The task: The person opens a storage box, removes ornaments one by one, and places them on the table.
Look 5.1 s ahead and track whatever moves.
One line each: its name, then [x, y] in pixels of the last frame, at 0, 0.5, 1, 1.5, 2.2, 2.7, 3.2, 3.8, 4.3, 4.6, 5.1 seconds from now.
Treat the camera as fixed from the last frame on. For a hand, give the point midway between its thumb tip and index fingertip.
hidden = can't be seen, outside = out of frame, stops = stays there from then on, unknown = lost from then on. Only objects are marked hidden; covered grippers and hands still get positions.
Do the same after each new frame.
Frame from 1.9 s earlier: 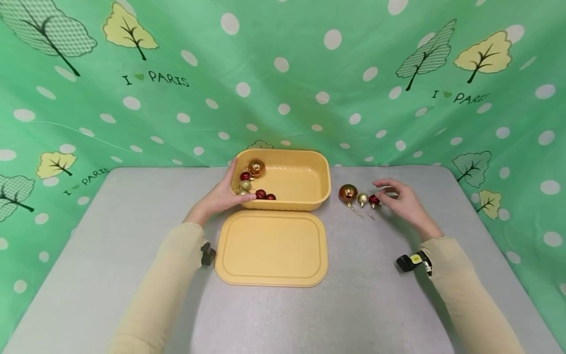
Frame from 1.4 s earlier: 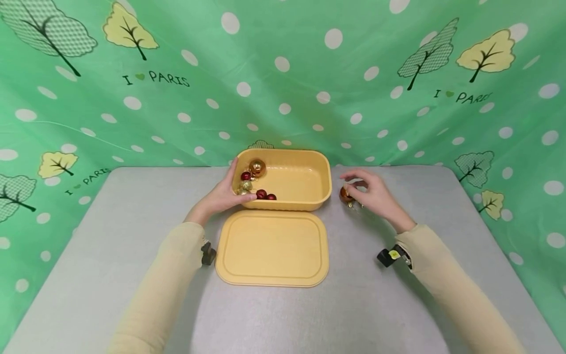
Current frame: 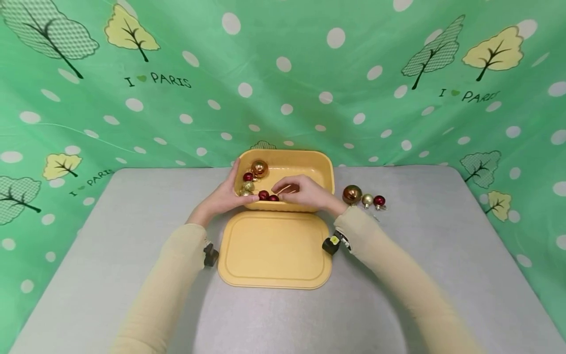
small red ball ornament: [273, 199] [273, 199] [273, 199] [274, 199] [273, 197] [274, 185] [288, 182] [309, 188] [334, 195] [349, 198] [376, 197]
right hand: [273, 194] [270, 195] [270, 199] [270, 201] [270, 197] [272, 186] [286, 176] [304, 189] [329, 195] [346, 198] [375, 198]

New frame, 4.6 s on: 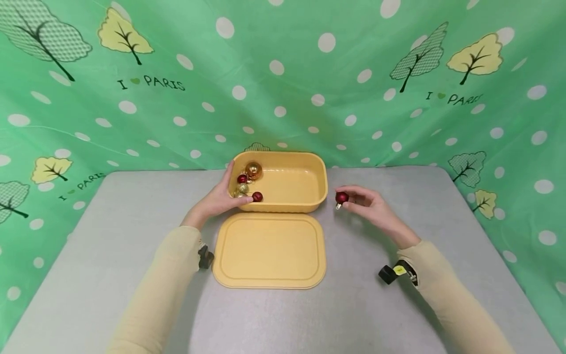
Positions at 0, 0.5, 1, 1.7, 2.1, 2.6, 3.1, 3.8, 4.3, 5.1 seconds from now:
small red ball ornament: [341, 198] [368, 197] [386, 201] [381, 201] stops
right hand: [338, 198] [366, 197] [385, 201] [381, 201] [377, 200] [378, 200] [379, 197] [362, 187] [325, 197] [283, 196]

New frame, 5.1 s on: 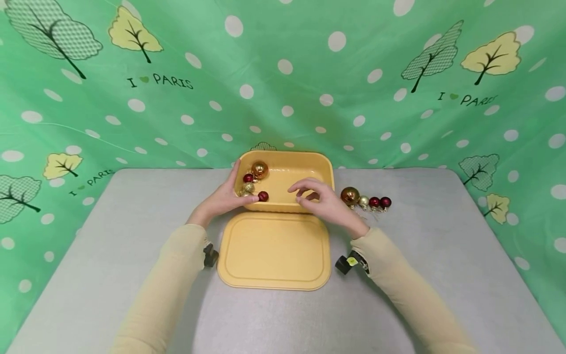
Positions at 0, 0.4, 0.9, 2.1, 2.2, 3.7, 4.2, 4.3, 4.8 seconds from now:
large gold ball ornament: [260, 169] [260, 169] [260, 169] [260, 172] [260, 173] [264, 170] [280, 174] [284, 175] [302, 186]
right hand: [290, 196] [272, 195] [261, 192] [255, 171] [255, 173] [260, 168] [276, 169] [280, 169] [299, 185]

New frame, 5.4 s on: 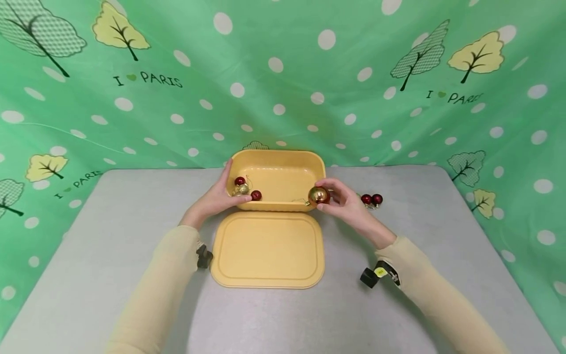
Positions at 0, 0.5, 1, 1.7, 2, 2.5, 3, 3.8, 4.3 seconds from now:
large gold ball ornament: [318, 197] [334, 203] [346, 209] [345, 215] [346, 215] [345, 212] stops
right hand: [315, 196] [331, 202] [346, 205] [345, 211] [346, 213] [347, 209] [353, 208] [350, 199] [325, 199]

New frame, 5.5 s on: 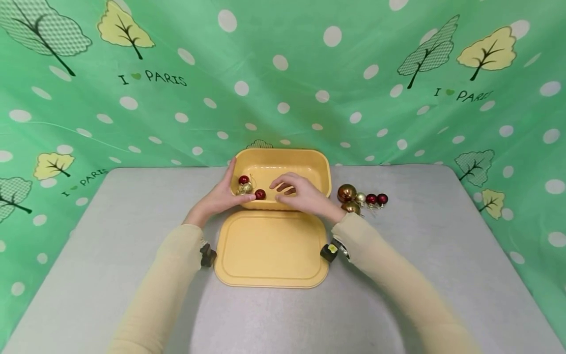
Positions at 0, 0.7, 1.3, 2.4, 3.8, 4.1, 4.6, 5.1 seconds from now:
small red ball ornament: [260, 195] [260, 195] [261, 189] [272, 181] [321, 191] [335, 194] [358, 196] [370, 203]
right hand: [269, 193] [253, 190] [255, 191] [266, 178] [317, 190] [332, 193] [355, 194] [367, 202]

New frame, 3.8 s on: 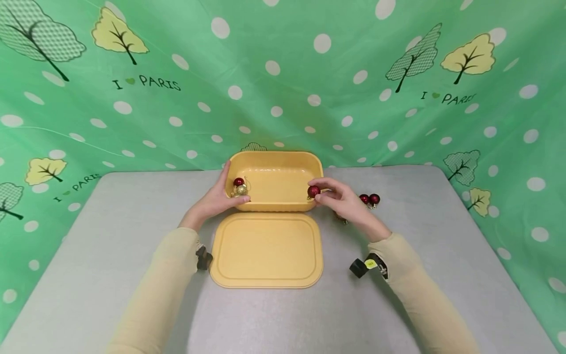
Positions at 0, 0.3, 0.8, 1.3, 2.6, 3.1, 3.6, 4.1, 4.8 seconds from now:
small red ball ornament: [314, 192] [328, 195] [350, 197] [362, 203] [357, 214] stops
right hand: [310, 191] [324, 194] [347, 194] [359, 202] [356, 212] [353, 216] [356, 215] [360, 210] [351, 207]

